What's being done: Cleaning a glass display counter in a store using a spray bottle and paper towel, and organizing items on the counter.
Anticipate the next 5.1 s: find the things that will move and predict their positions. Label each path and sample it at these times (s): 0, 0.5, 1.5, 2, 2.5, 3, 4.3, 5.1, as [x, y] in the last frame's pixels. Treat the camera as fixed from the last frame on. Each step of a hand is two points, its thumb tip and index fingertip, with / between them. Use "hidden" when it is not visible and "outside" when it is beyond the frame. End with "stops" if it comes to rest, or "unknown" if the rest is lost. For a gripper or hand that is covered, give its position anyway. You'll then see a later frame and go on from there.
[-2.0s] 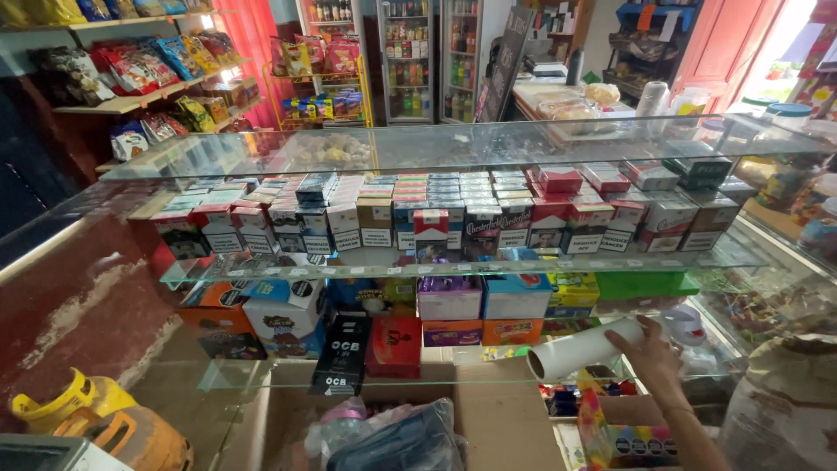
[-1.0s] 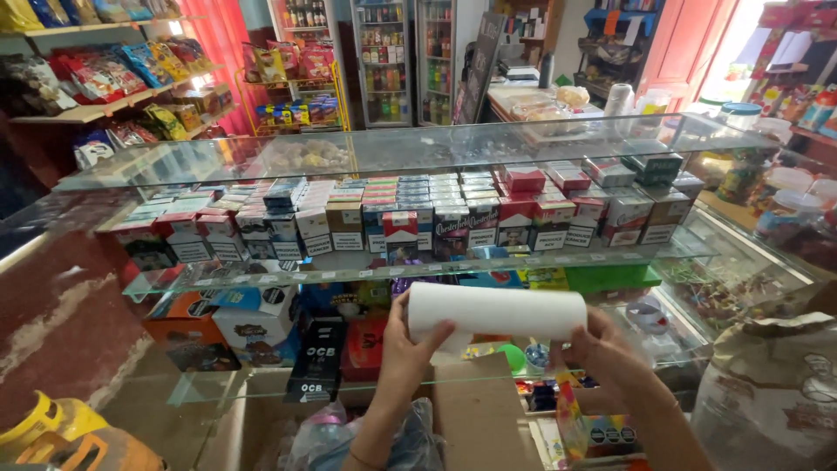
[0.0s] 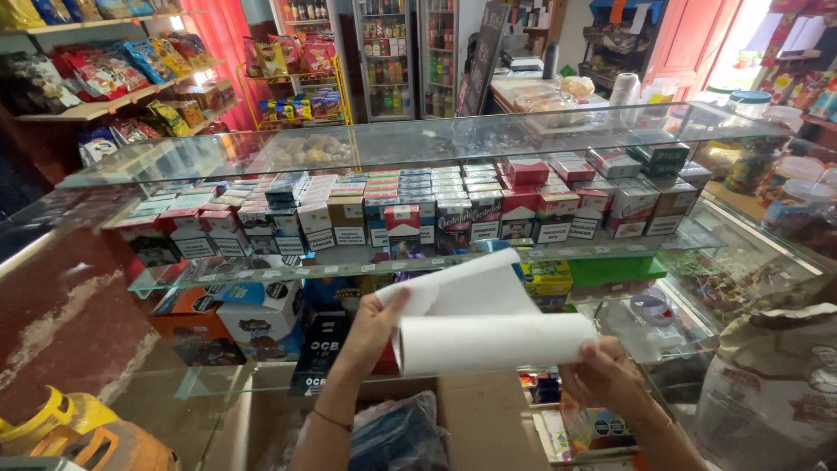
white paper towel roll: [494, 343] [526, 297] [584, 336] [583, 341] [601, 341] stops
white paper towel sheet: [460, 284] [429, 324] [446, 329] [455, 330] [536, 364] [678, 188] [533, 113] [696, 101]
left hand: [410, 293]/[425, 294] [467, 351]/[429, 362] [411, 344]/[405, 348] [420, 344]/[413, 346] [515, 356]/[512, 363] [505, 213]/[485, 189] [423, 117]/[385, 113] [425, 115]/[385, 118]
right hand: [575, 363]/[549, 328] [611, 311]/[578, 303] [596, 332]/[647, 308] [579, 356]/[613, 315] [595, 374]/[541, 312] [700, 205]/[686, 168] [515, 137]/[518, 136] [653, 111]/[658, 132]

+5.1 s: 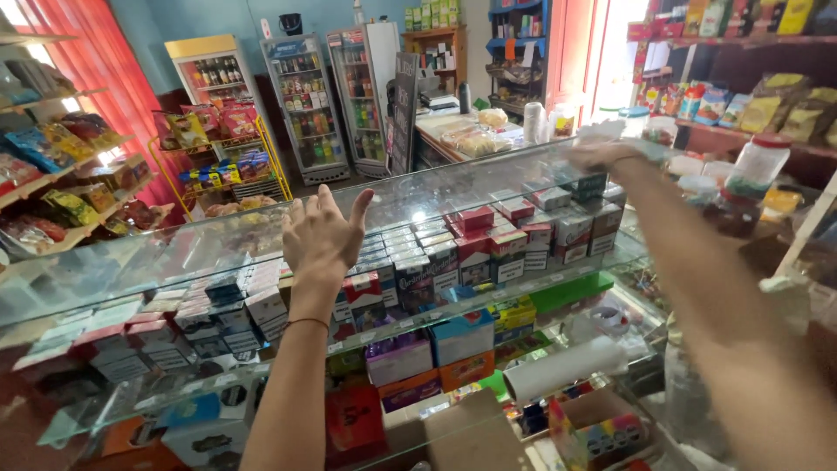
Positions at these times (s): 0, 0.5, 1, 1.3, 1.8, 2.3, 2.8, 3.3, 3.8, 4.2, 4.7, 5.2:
white paper towel sheet: [602, 133] [457, 158] [616, 127] [618, 127] [485, 162] [653, 135] [481, 165] [570, 157] [663, 139] [568, 145] [379, 193] [535, 164]
right hand: [569, 147]/[576, 162] [457, 189]/[446, 184] [572, 150]/[585, 150] [557, 152]/[576, 154] [494, 181]/[476, 173] [619, 164]/[628, 154] [448, 184]/[457, 186] [554, 174]/[554, 177] [655, 147]/[668, 185] [570, 193]/[564, 189] [393, 238]/[368, 221] [554, 189]/[535, 171]

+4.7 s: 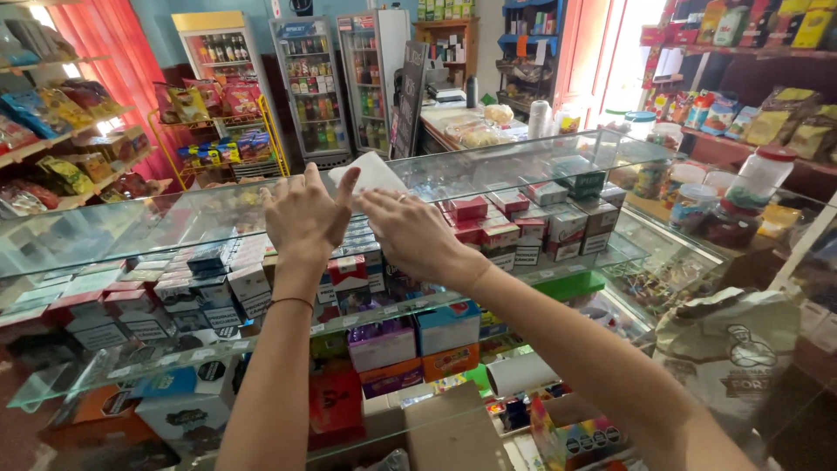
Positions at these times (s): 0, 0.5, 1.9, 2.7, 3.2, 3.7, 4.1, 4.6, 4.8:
white paper towel sheet: [370, 178] [532, 161] [629, 131] [646, 212] [647, 199] [647, 198] [639, 205] [611, 213] [610, 214]
right hand: [381, 225]/[357, 206] [548, 187]/[531, 168] [639, 185]/[631, 150] [610, 172]/[607, 164] [602, 165]/[601, 167] [605, 169]/[600, 169] [606, 170]/[606, 164] stops

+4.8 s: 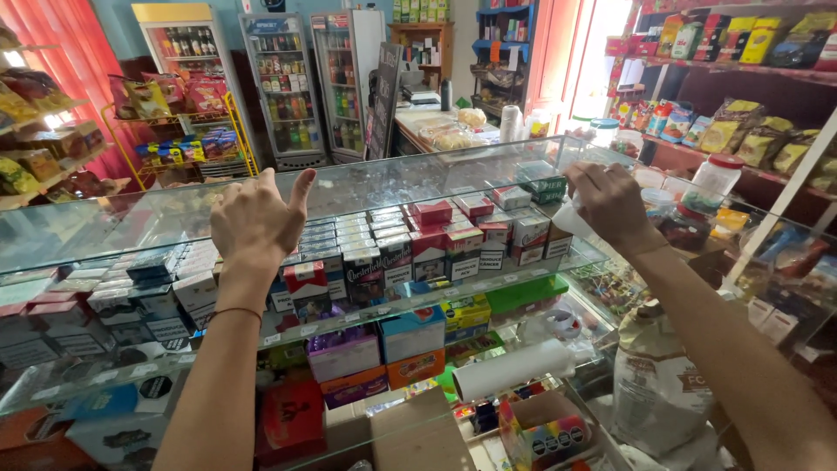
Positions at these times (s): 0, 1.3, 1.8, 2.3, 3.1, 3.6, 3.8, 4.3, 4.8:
white paper towel sheet: [570, 217] [611, 177] [590, 143] [523, 151] [574, 135] [435, 151] [389, 159] [493, 140] [582, 133]
right hand: [568, 176]/[568, 174] [630, 141]/[635, 126] [595, 164]/[584, 155] [474, 141]/[497, 162] [516, 144]/[547, 160] [376, 155]/[415, 176] [334, 167]/[363, 165] [459, 140]/[461, 149] [519, 138]/[551, 149]

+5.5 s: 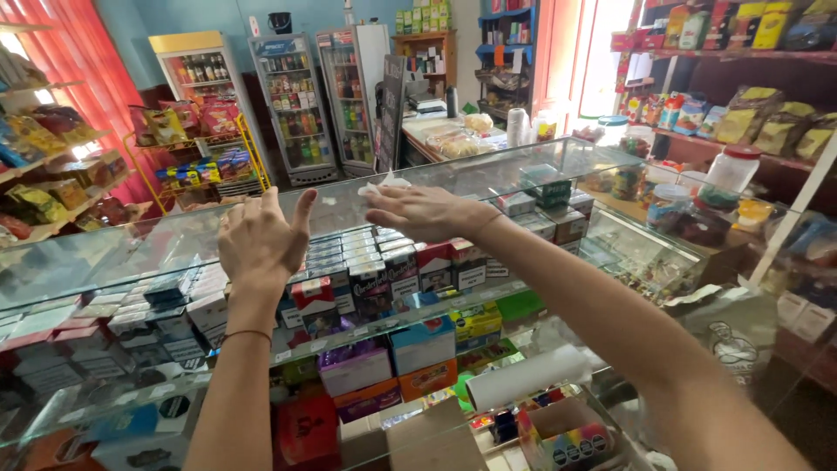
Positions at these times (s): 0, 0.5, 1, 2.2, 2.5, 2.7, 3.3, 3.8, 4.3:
white paper towel sheet: [386, 186] [526, 158] [628, 141] [338, 204] [398, 201] [494, 179] [527, 163] [379, 179] [480, 160]
right hand: [361, 208]/[363, 191] [493, 163]/[500, 166] [577, 154]/[606, 166] [307, 229]/[305, 220] [405, 221]/[377, 204] [495, 198]/[472, 184] [504, 177]/[496, 174] [345, 195]/[356, 186] [451, 168]/[457, 165]

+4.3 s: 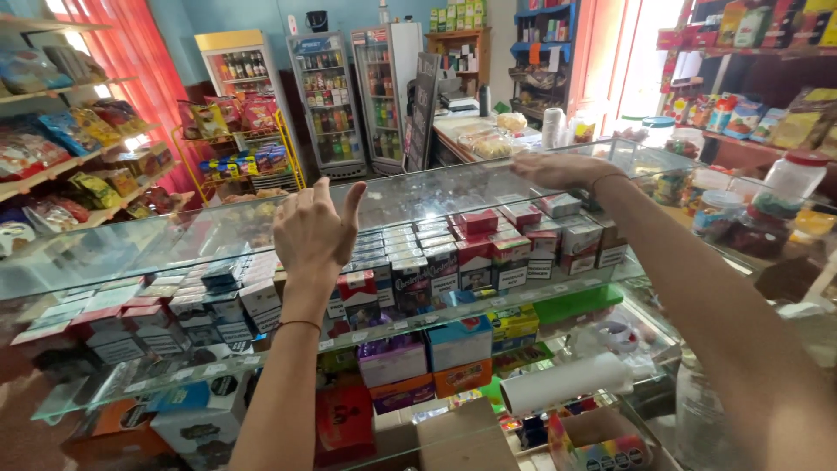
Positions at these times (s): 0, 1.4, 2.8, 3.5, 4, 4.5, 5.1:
white paper towel sheet: [530, 158] [473, 186] [533, 179] [675, 151] [687, 171] [578, 149] [615, 149]
right hand: [501, 166]/[504, 163] [449, 223]/[448, 204] [548, 198]/[513, 191] [667, 158]/[649, 150] [661, 134]/[646, 122] [622, 137]/[609, 121] [584, 158]/[583, 157]

